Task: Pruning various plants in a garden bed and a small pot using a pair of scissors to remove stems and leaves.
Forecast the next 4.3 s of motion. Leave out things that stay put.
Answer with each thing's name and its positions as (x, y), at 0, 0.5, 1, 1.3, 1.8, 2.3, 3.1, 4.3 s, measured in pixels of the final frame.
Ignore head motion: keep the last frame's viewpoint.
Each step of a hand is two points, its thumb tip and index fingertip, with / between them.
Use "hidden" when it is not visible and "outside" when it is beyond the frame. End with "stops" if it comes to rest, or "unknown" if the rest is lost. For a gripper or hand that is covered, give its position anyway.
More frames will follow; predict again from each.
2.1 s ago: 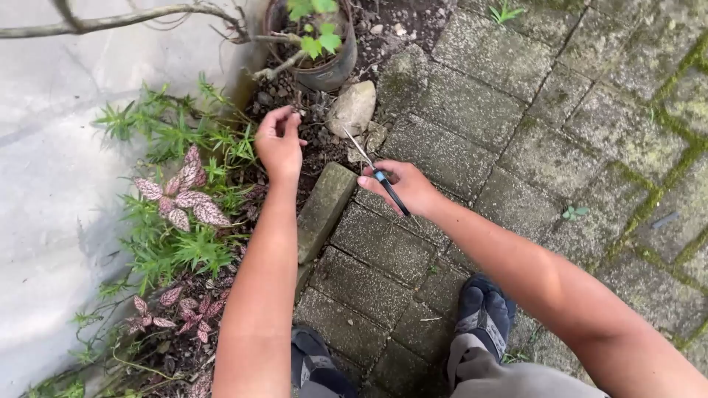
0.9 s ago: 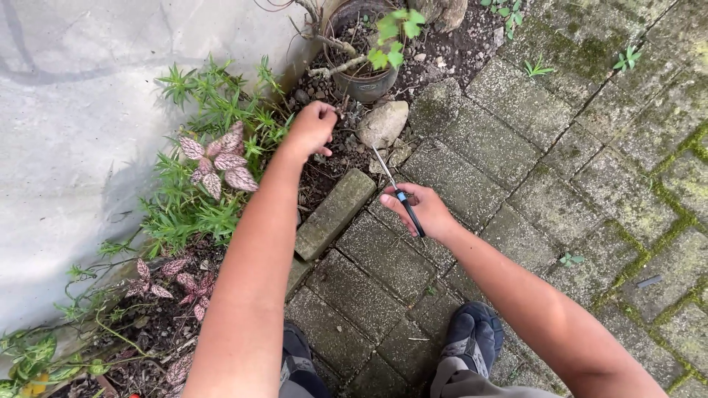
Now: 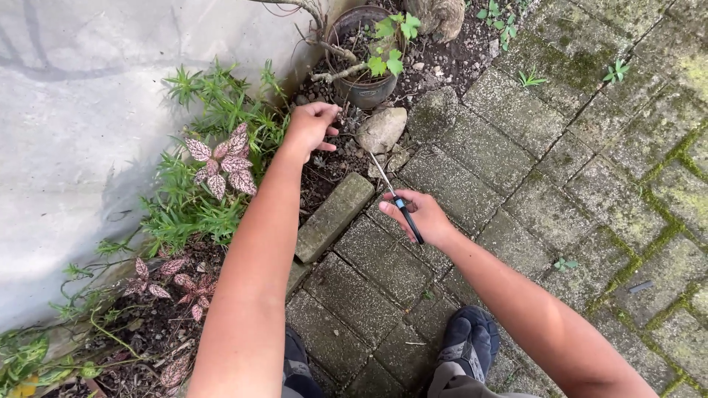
left hand: (333, 109)/(336, 113) (334, 107)/(338, 116) (328, 108)/(326, 113) (333, 106)/(319, 109) (327, 104)/(331, 118) (332, 114)/(333, 120) (332, 111)/(331, 114) (336, 103)/(335, 100)

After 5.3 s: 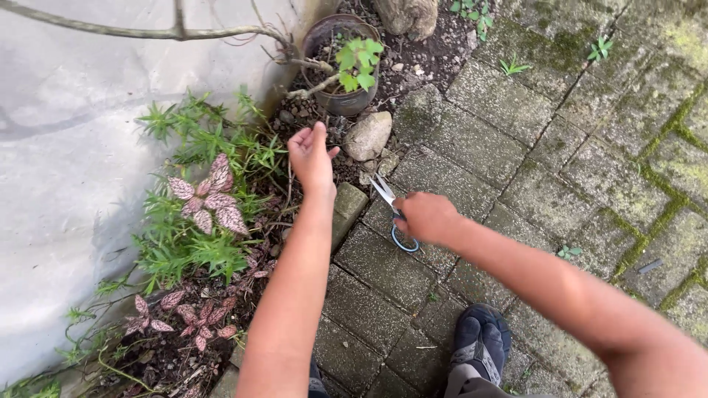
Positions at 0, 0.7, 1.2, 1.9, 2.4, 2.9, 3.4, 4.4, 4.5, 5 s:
blue and black scissors: (395, 210) (396, 212) (396, 212) (396, 212) (398, 214) (403, 219) (412, 232) stops
left hand: (321, 123)/(309, 131) (329, 131)/(306, 141) (329, 136)/(311, 141) (322, 130)/(316, 134) (323, 127)/(329, 127) (319, 121)/(325, 123) (320, 121)/(320, 127) (308, 140)/(325, 153) (321, 146)/(313, 135) (319, 137)/(320, 134)
right hand: (401, 226)/(401, 210) (328, 131)/(311, 132) (329, 133)/(320, 134) (349, 149)/(351, 158) (414, 245)/(410, 224) (418, 255)/(414, 218) (423, 261)/(425, 236) (409, 253)/(406, 237) (402, 247)/(406, 234) (402, 246)/(408, 235)

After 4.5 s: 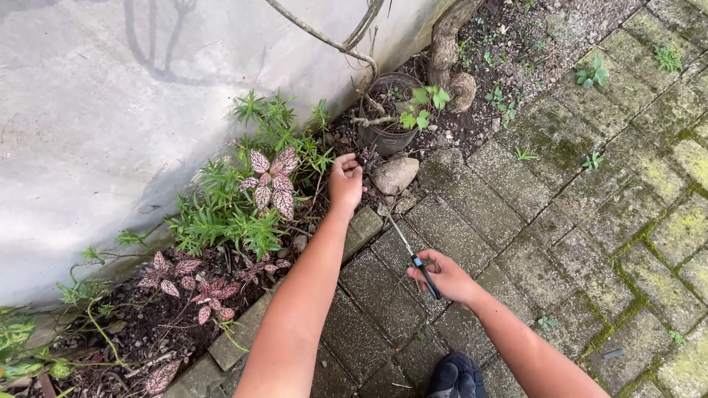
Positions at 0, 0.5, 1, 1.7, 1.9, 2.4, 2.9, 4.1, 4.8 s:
blue and black scissors: (415, 258) (419, 260) (416, 257) (424, 246) (423, 245) (424, 245) (421, 246) (419, 246) (416, 233)
left hand: (358, 168)/(353, 158) (363, 159)/(363, 158) (363, 165)/(367, 165) (367, 166)/(368, 167) (377, 169)/(377, 168) (367, 162)/(357, 160) (366, 160)/(362, 159) (354, 159)/(348, 153) (362, 152)/(368, 153)
right hand: (409, 273)/(413, 264) (411, 272)/(416, 264) (408, 270)/(412, 262) (413, 258)/(417, 251) (414, 256)/(417, 249) (415, 258)/(419, 251) (414, 259)/(418, 251) (411, 258)/(416, 249) (415, 253)/(415, 235)

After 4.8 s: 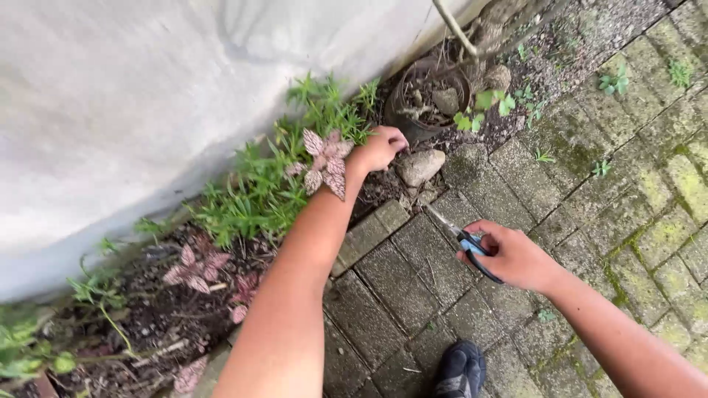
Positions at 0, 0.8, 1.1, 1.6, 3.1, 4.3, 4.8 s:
blue and black scissors: (465, 240) (425, 225) (422, 232) (415, 235) (408, 200) (431, 202) (423, 193)
left hand: (403, 145)/(407, 146) (414, 142)/(411, 146) (406, 132)/(407, 135) (408, 156)/(408, 145) (402, 144)/(389, 132) (399, 144)/(388, 139) (401, 147)/(394, 143)
right hand: (466, 262)/(463, 241) (412, 234)/(416, 233) (410, 242)/(413, 239) (402, 246)/(405, 240) (402, 203)/(404, 197) (421, 217)/(426, 202) (414, 204)/(419, 193)

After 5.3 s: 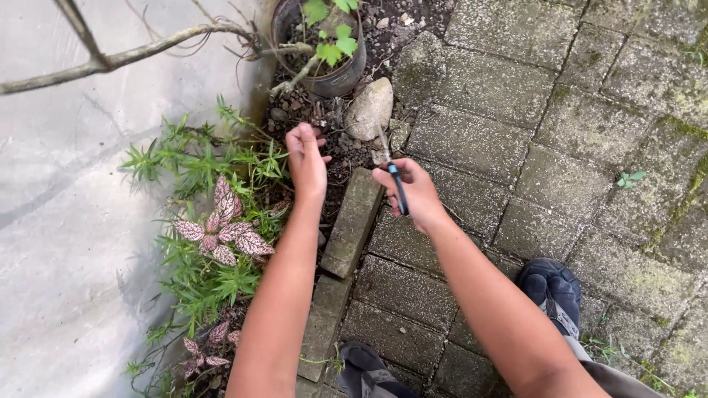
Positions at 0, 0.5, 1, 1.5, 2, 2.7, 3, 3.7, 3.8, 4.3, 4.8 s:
blue and black scissors: (392, 169) (400, 171) (403, 172) (361, 177) (338, 172) (387, 85) (382, 132) outside outside outside outside
left hand: (302, 126)/(310, 129) (343, 173)/(341, 164) (363, 208)/(350, 179) (369, 203)/(357, 177) (372, 198)/(358, 175) (120, 43)/outside (120, 54)/(38, 3) (52, 96)/outside (50, 87)/outside (87, 115)/outside (36, 97)/outside
right hand: (375, 172)/(385, 170) (383, 178)/(393, 174) (382, 177)/(393, 169) (355, 204)/(358, 176) (375, 215)/(342, 174) (358, 106)/(374, 92) (355, 151)/(361, 130) (276, 101)/(264, 27) (272, 56)/outside (135, 91)/outside (108, 102)/outside

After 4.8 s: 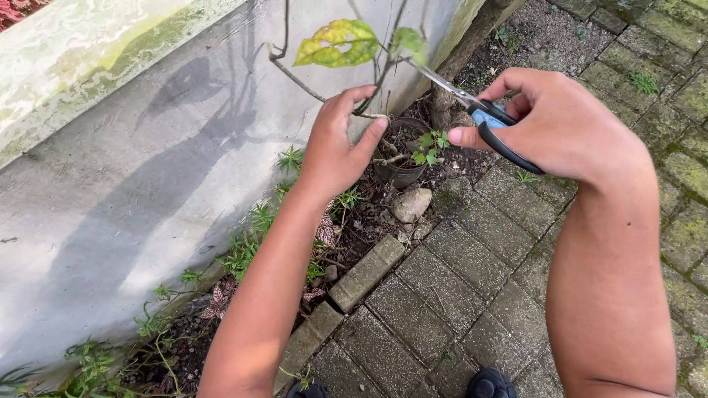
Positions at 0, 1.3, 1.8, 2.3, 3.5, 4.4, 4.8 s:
blue and black scissors: (473, 108) (468, 114) (453, 107) (512, 111) (513, 175) (456, 187) (459, 176)
left hand: (384, 119)/(373, 91) (413, 153)/(397, 104) (406, 146)/(390, 97) (392, 127)/(378, 96) (476, 171)/(465, 133) (416, 153)/(407, 132) (320, 157)/(428, 177)
right hand: (451, 138)/(481, 122) (432, 143)/(483, 115) (418, 131)/(460, 104) (490, 148)/(500, 118) (589, 235)/(452, 179) (436, 257)/(442, 141) (428, 225)/(467, 124)

